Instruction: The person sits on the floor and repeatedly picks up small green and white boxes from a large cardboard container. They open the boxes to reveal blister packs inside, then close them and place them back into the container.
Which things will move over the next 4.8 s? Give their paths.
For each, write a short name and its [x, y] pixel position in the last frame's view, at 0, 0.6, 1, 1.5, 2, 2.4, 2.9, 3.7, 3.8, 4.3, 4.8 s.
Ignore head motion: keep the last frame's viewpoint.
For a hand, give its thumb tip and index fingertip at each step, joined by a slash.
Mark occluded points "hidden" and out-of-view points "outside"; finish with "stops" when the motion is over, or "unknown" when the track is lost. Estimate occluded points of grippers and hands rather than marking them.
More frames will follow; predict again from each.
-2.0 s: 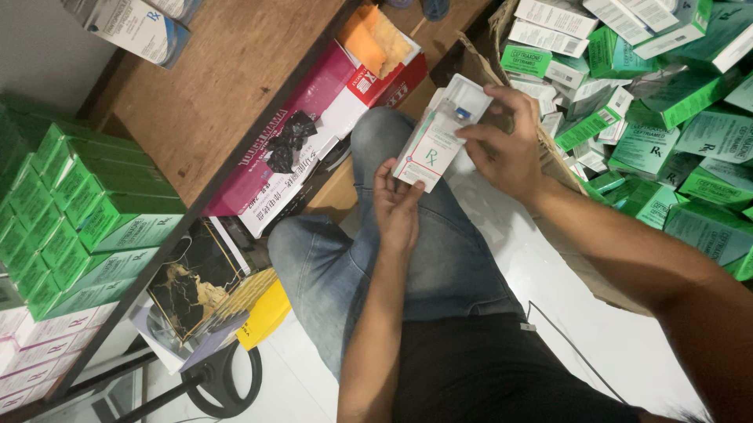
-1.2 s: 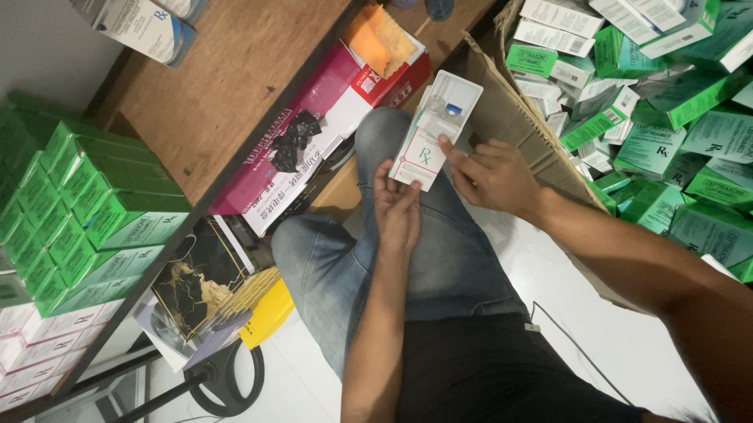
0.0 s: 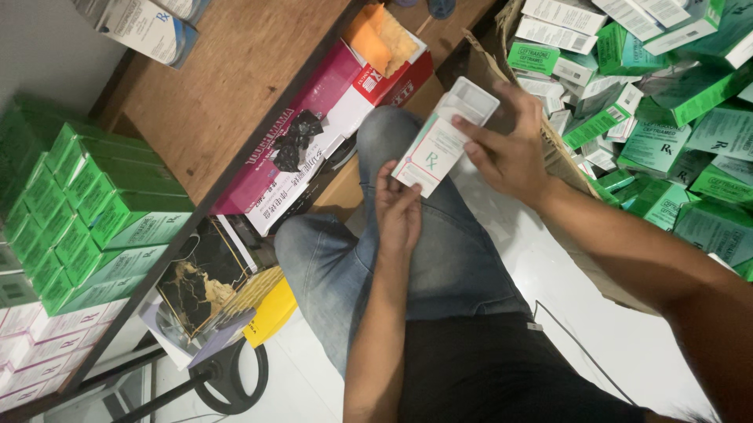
white Rx medicine box with pink and teal markings: [431, 157] [437, 154] [436, 156] [442, 168] [452, 169] [449, 170] [396, 144] outside outside outside outside
left hand: [417, 188]/[395, 162] [427, 187]/[401, 161] [442, 191]/[407, 149] [460, 203]/[410, 143] [464, 207]/[423, 147] [461, 205]/[417, 145] [405, 162]/[362, 145] outside outside outside [300, 10]/outside
right hand: [470, 143]/[464, 120] [470, 132]/[461, 117] [463, 138]/[467, 112] [462, 140]/[461, 120] [471, 125]/[467, 124] [457, 150]/[459, 131] [392, 166]/[407, 96] outside outside outside [288, 0]/outside

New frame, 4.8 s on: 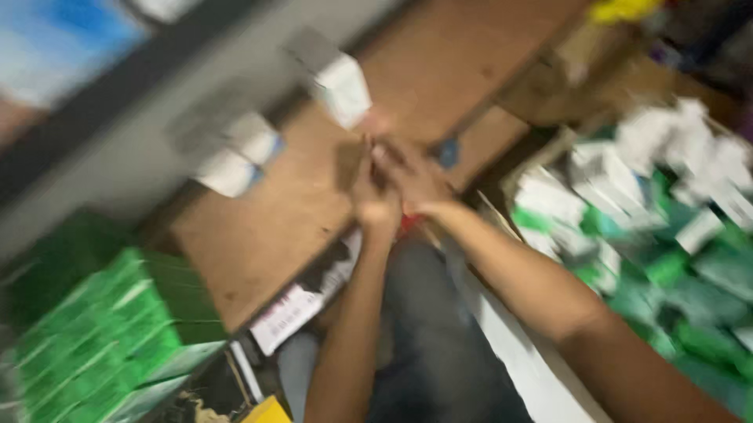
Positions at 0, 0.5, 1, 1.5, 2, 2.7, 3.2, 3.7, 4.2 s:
white and blue Rx medicine box: [602, 194] [602, 194] [602, 194] [602, 194] [587, 196] [488, 304] [470, 311] [468, 324] [465, 331]
left hand: [387, 168]/[369, 147] [482, 339]/[475, 306] [487, 359]/[495, 334] [490, 360]/[496, 341] [489, 362]/[495, 343] [510, 370]/[472, 316] [450, 332]/[436, 313] [450, 334]/[441, 315] [442, 329]/[443, 315]
right hand: [384, 163]/[381, 129] [485, 319]/[473, 305] [586, 252]/[582, 243] [610, 256]/[616, 248] [567, 229]/[612, 188] [500, 299]/[490, 275] [503, 311]/[504, 308] [510, 328]/[508, 320] [512, 347]/[487, 315]

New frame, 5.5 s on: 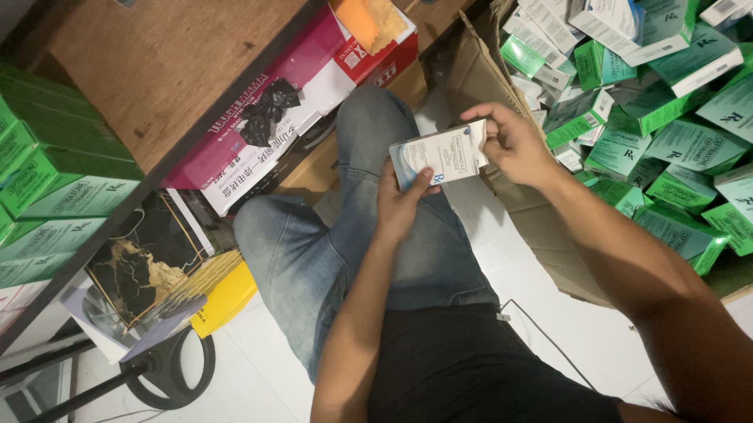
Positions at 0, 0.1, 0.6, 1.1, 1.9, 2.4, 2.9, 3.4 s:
white and blue Rx medicine box: [438, 157] [436, 157] [430, 145] [434, 149] [439, 153] [441, 147] [440, 136] [439, 154]
left hand: [429, 169]/[417, 152] [425, 166]/[412, 150] [403, 165]/[385, 135] [430, 181]/[390, 137] [439, 182]/[403, 161] [426, 173]/[403, 151] [419, 177]/[396, 136] [410, 177]/[403, 147]
right hand: [483, 145]/[464, 118] [485, 144]/[466, 118] [490, 140]/[479, 123] [486, 154]/[474, 144] [489, 160]/[483, 149] [489, 152]/[477, 146] [482, 137]/[474, 125] [478, 153]/[472, 132]

